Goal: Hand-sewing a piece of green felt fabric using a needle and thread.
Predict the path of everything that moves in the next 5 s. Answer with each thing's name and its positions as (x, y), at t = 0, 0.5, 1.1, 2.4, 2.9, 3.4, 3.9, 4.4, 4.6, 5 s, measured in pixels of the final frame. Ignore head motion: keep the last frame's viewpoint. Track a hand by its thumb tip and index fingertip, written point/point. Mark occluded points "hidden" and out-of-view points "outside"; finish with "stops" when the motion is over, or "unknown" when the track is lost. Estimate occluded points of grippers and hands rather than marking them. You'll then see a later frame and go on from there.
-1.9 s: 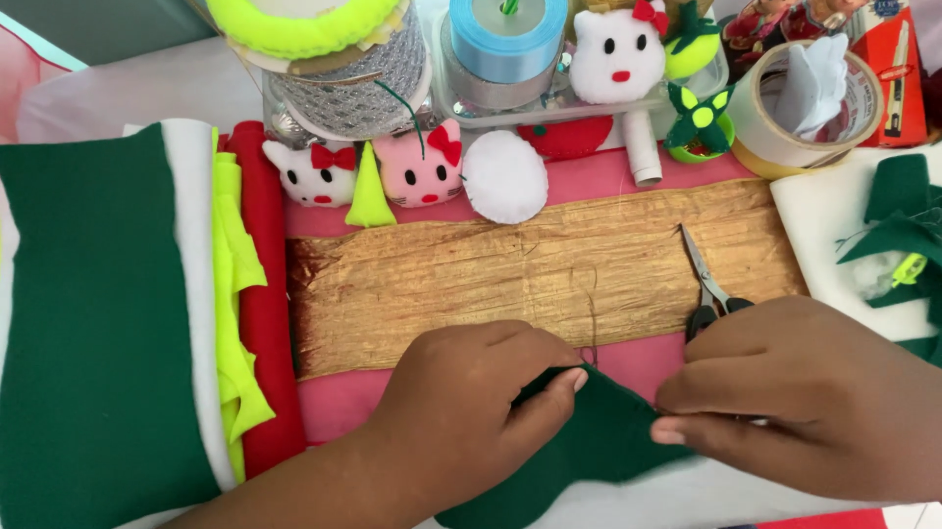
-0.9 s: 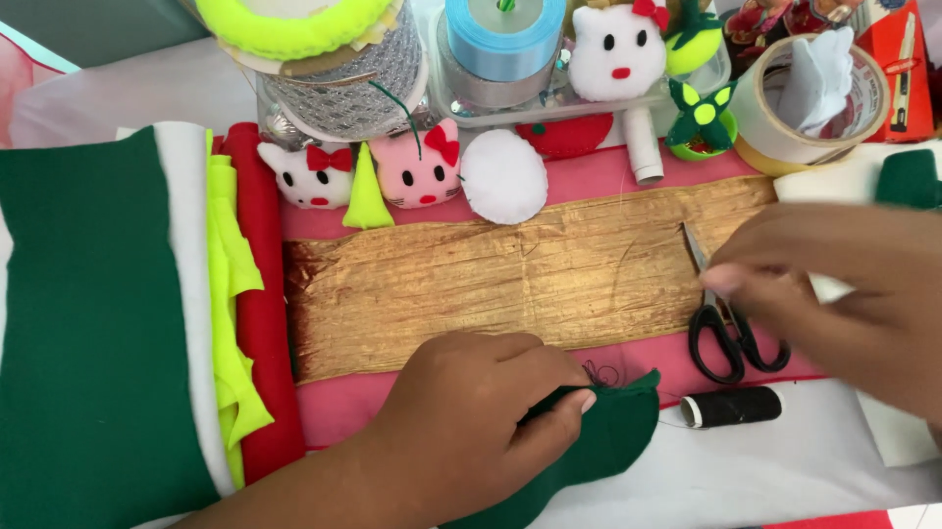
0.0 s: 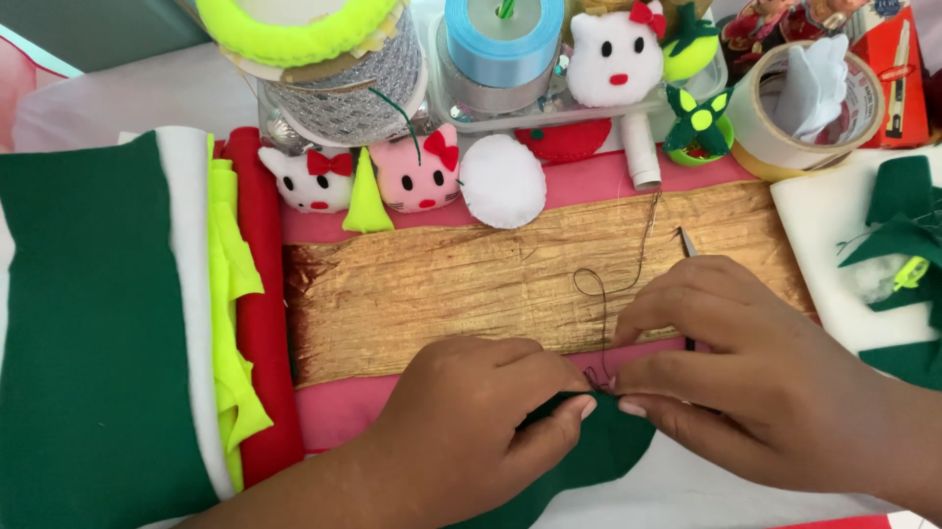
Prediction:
dark green felt piece: (596, 448) (601, 442) (619, 440) (631, 431) (630, 432) (638, 425) (608, 447) (602, 455) (596, 457) (592, 456)
strand of black thread: (602, 312) (652, 384) (647, 297) (609, 377) (642, 259) (652, 378) (642, 269) (622, 393) (625, 385) (631, 380)
left hand: (582, 403)/(573, 395) (582, 402)/(579, 394) (601, 420)/(586, 419) (599, 433)/(594, 428) (607, 435)/(589, 427) (601, 437)/(599, 429) (607, 424)/(610, 364) (597, 410)/(599, 402) (592, 399)/(610, 392) (593, 392)/(604, 400)
right hand: (632, 401)/(607, 378) (776, 493)/(745, 489) (643, 419)/(632, 416) (662, 396)/(622, 385) (651, 400)/(629, 393) (673, 348)/(654, 362) (652, 373)/(632, 382) (642, 371)/(629, 392) (657, 365)/(643, 375) (661, 387)/(636, 358)

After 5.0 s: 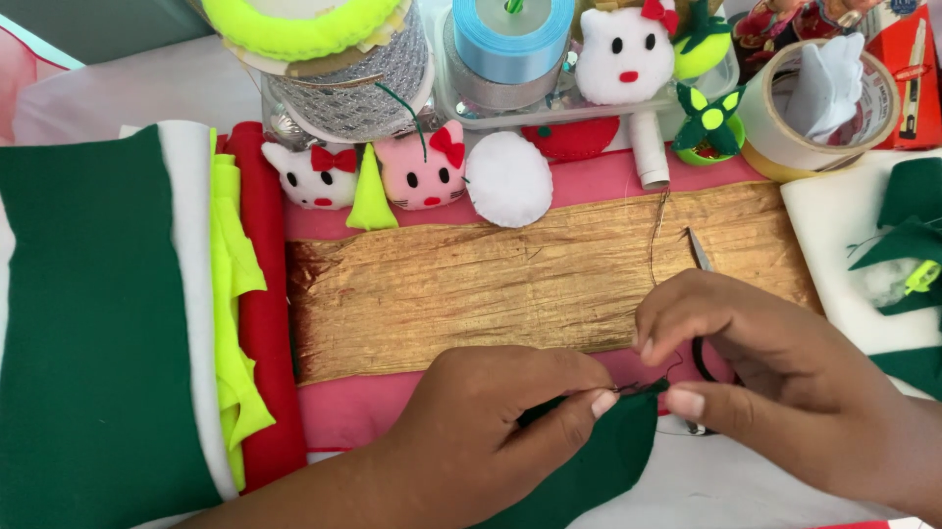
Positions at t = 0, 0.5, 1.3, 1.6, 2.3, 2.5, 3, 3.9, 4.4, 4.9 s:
strand of black thread: (640, 385) (632, 390) (660, 362) (656, 365) (619, 374) (613, 370) (611, 370) (621, 383) (620, 382) (640, 370)
left hand: (602, 397)/(613, 405) (605, 408)/(612, 416) (606, 419)/(620, 414) (610, 416)/(616, 416) (607, 399)/(607, 379) (602, 389)/(602, 385) (596, 380)/(600, 390) (598, 392)/(600, 397) (604, 400)/(611, 397) (599, 393)/(609, 389)
right hand: (671, 392)/(645, 362) (654, 399)/(621, 374) (675, 370)/(655, 346) (661, 385)/(625, 371) (651, 363)/(623, 369) (641, 370)/(615, 370) (632, 372)/(606, 368) (617, 403)/(620, 387) (623, 386)/(635, 381) (629, 400)/(623, 370)

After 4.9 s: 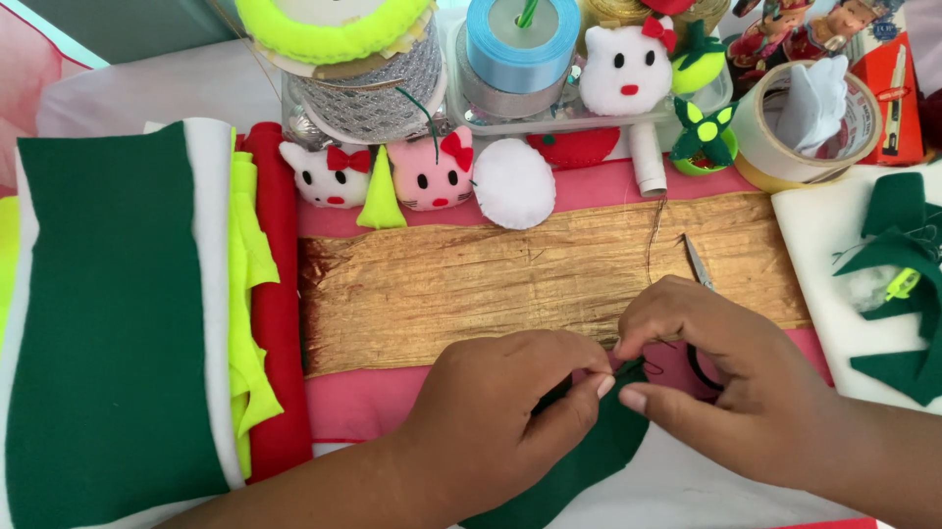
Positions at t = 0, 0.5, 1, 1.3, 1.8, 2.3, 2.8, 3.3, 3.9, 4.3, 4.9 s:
strand of black thread: (636, 361) (612, 373) (621, 376) (619, 377) (623, 385) (619, 380) (618, 375) (619, 380) (619, 362) (621, 348) (620, 381)
left hand: (597, 380)/(606, 378) (596, 384)/(599, 389) (603, 391)/(611, 386) (606, 391)/(611, 382) (615, 397)/(623, 387) (611, 396)/(617, 385) (607, 384)/(618, 370) (606, 393)/(621, 379) (597, 382)/(596, 386) (585, 376)/(590, 381) (596, 406)/(598, 407)
right hand: (625, 391)/(619, 363) (619, 386)/(617, 371) (628, 386)/(633, 368) (630, 387)/(626, 366) (631, 394)/(629, 378) (637, 400)/(619, 377) (638, 375)/(613, 365) (635, 386)/(618, 372) (639, 370)/(630, 370) (663, 339)/(646, 333) (631, 378)/(628, 378)

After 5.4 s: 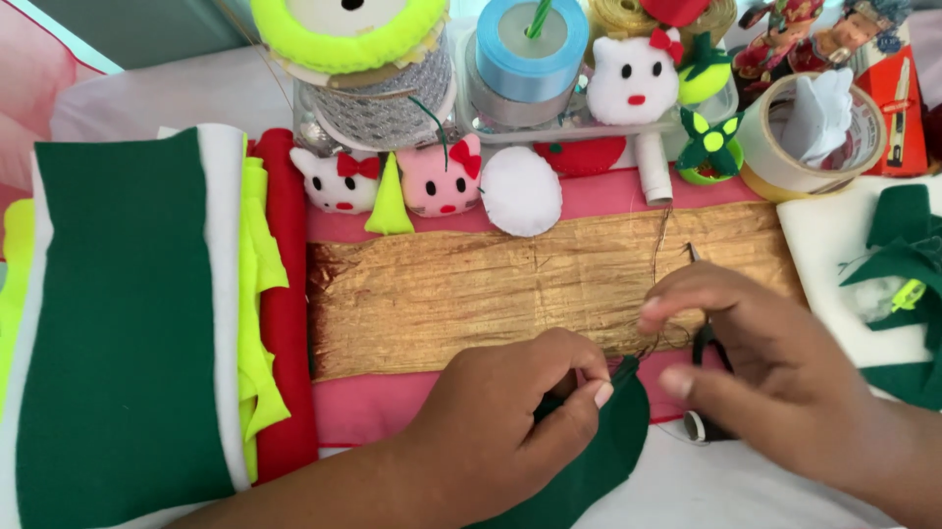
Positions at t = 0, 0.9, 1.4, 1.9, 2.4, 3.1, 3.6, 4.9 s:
strand of black thread: (643, 350) (628, 363) (622, 366) (639, 371) (651, 355) (588, 332) (622, 379) (637, 370)
left hand: (596, 392)/(598, 386) (615, 408)/(604, 350) (610, 402)/(601, 376) (609, 414)/(620, 417) (607, 416)/(618, 418) (588, 384)/(597, 358) (583, 398)/(603, 374) (586, 428)/(622, 339)
right hand: (670, 370)/(646, 314) (633, 384)/(617, 315) (632, 386)/(611, 311) (659, 346)/(650, 273) (700, 296)/(720, 248) (658, 336)/(623, 302) (665, 404)/(664, 389) (758, 221)/(762, 193)

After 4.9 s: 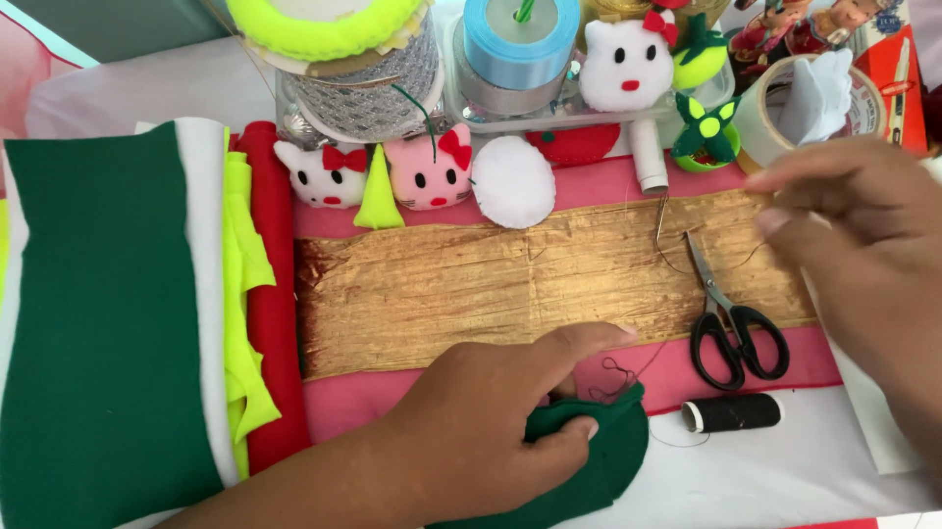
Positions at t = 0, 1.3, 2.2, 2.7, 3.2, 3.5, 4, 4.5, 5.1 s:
dark green felt piece: (601, 461) (588, 422) (599, 392) (607, 335) (603, 374) (589, 430) (599, 442) (602, 447) (610, 432)
strand of black thread: (636, 367) (663, 391) (671, 388) (669, 276) (654, 440) (678, 283) (654, 340) (654, 338) (683, 466)
left hand: (584, 429)/(621, 337) (575, 384)/(578, 323) (560, 373)/(603, 339) (595, 386)/(610, 355) (575, 382)/(590, 341) (579, 365)/(587, 351) (583, 378)/(597, 375) (589, 383)/(597, 383) (588, 385)/(602, 378)
right hand: (758, 213)/(763, 185) (691, 415)/(719, 406) (717, 420)/(787, 425) (658, 420)/(629, 400) (690, 485)/(689, 469) (724, 415)/(718, 414) (742, 286)/(724, 303) (739, 276)/(715, 292) (720, 483)/(725, 481)

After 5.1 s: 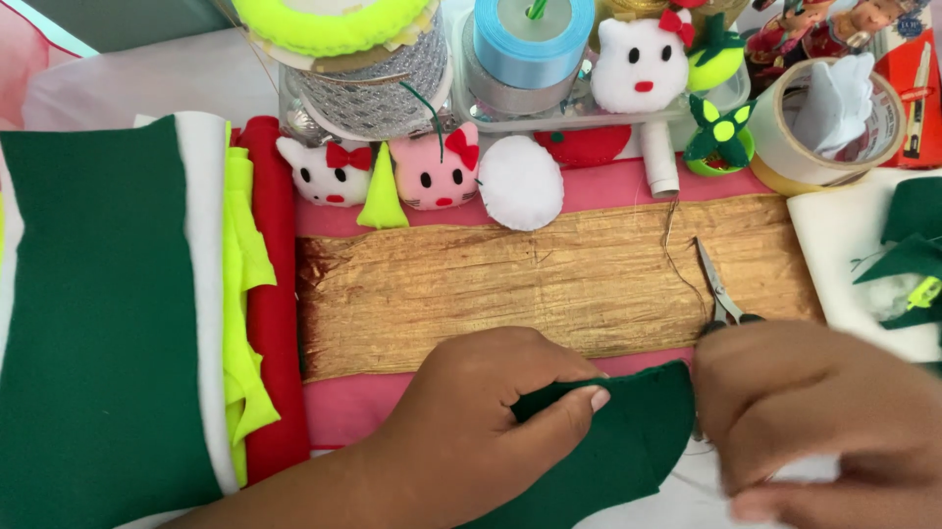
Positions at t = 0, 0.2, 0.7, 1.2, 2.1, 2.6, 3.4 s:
dark green felt piece: (618, 444) (616, 441) (617, 426) (598, 434) (601, 452) (601, 479) (572, 451)
sewing needle: (670, 220) (670, 220) (670, 220) (670, 220) (689, 221) (709, 241) (739, 252)
strand of black thread: (692, 478) (670, 486) (652, 456) (652, 456) (652, 456) (631, 471) (619, 435)
left hand: (597, 395)/(610, 387) (602, 398)/(609, 386) (597, 401)/(609, 383) (585, 392)/(592, 385) (590, 409)/(596, 397) (599, 416)/(606, 394) (573, 365)/(580, 363)
right hand: (736, 503)/(739, 498) outside/(708, 522) (720, 493)/(714, 466) (697, 242)/(702, 236) (711, 213)/(718, 223) (730, 214)/(719, 223) (787, 204)/(757, 171)

